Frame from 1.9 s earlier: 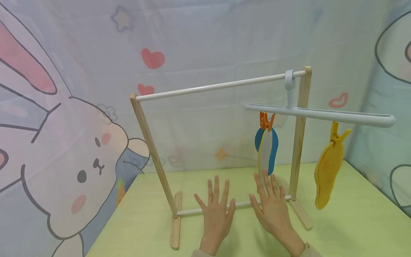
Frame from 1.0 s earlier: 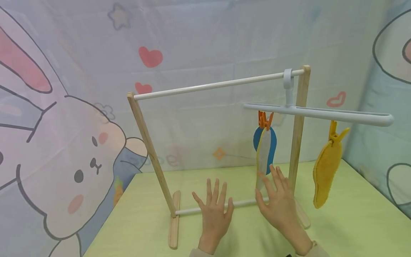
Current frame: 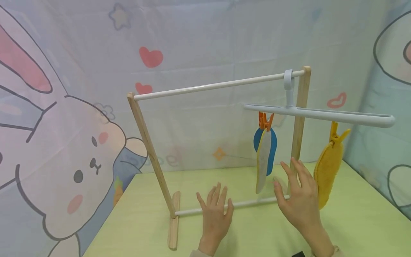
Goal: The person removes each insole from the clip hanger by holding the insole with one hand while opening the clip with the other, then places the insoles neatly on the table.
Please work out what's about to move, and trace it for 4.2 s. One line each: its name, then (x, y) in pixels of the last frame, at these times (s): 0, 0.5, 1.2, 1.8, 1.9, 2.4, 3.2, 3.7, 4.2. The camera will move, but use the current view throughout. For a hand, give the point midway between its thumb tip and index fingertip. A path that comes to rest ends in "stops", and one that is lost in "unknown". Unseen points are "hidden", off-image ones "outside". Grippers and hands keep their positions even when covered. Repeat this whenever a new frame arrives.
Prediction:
left hand: (226, 189) (232, 185) (235, 179) (243, 178) (245, 177) (254, 179) (266, 182) (268, 184) (271, 187)
right hand: (272, 170) (276, 168) (281, 164) (310, 155) (316, 153) (324, 149) (346, 140) (349, 133) (347, 128)

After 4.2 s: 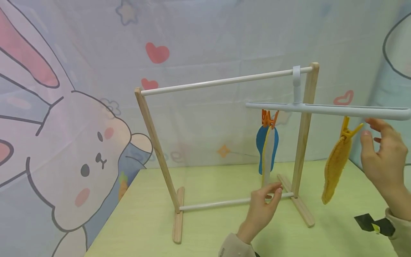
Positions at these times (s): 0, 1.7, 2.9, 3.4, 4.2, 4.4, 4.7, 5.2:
yellow insole: (335, 168) (335, 168) (335, 168) (335, 168) (335, 177) stops
yellow clip: (347, 130) (350, 129) (345, 134) (343, 134) stops
left hand: (277, 184) (295, 182) (310, 185) (314, 187) (318, 186) (318, 187) (317, 188) (318, 191)
right hand: (355, 126) (343, 123) (338, 124) (336, 124) (333, 127) stops

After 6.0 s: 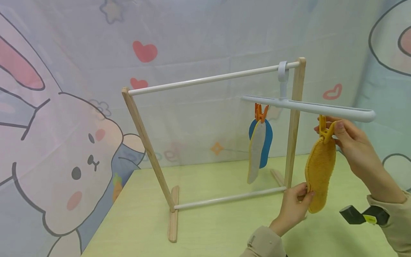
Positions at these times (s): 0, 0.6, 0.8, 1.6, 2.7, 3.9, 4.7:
yellow insole: (320, 173) (321, 175) (321, 176) (322, 178) (321, 181) (321, 184) (320, 186)
left hand: (307, 186) (308, 189) (308, 190) (309, 191) (308, 189) (307, 193) (306, 194)

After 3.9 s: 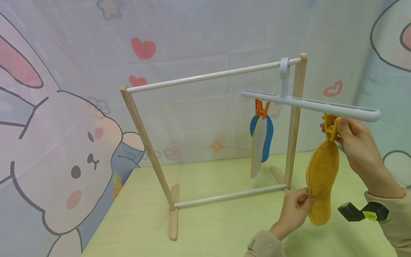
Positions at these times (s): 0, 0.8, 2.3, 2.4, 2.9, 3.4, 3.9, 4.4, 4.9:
yellow insole: (322, 182) (321, 183) (308, 182) (307, 182) (291, 181) (274, 178) (262, 177) (251, 179) (244, 189)
yellow clip: (331, 128) (334, 129) (341, 123) (341, 123) (346, 118) (346, 116) (345, 117) stops
pale blue clip hanger: (302, 103) (301, 102) (304, 101) (305, 100) (309, 98) stops
left hand: (307, 191) (307, 192) (296, 192) (295, 191) (283, 190) (268, 188) (260, 188) (252, 186) (242, 187)
right hand: (323, 118) (325, 118) (334, 114) (334, 114) (337, 115) (339, 116) (341, 120) (344, 122) (342, 125)

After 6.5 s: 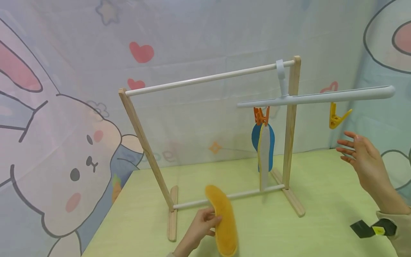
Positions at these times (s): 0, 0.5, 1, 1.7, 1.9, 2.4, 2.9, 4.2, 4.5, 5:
yellow insole: (224, 219) (221, 227) stops
left hand: (221, 210) (211, 220) (218, 221) (217, 227) (214, 225) (211, 223) (207, 220) (207, 200) (210, 196) (214, 191)
right hand: (338, 135) (341, 136) (340, 137) (339, 140) (339, 141) (337, 142) (335, 142) (327, 147) (324, 148) (318, 149)

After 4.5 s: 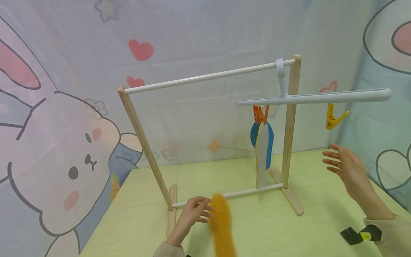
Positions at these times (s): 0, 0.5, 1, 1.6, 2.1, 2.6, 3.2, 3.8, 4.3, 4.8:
left hand: (210, 195) (213, 190) (218, 187) (229, 182) (234, 179) (239, 173) (245, 169) (247, 166) (249, 164) (251, 163)
right hand: (324, 147) (317, 148) (305, 149) (298, 151) (297, 152) (291, 151) (287, 147) (280, 143) (276, 135) (272, 127)

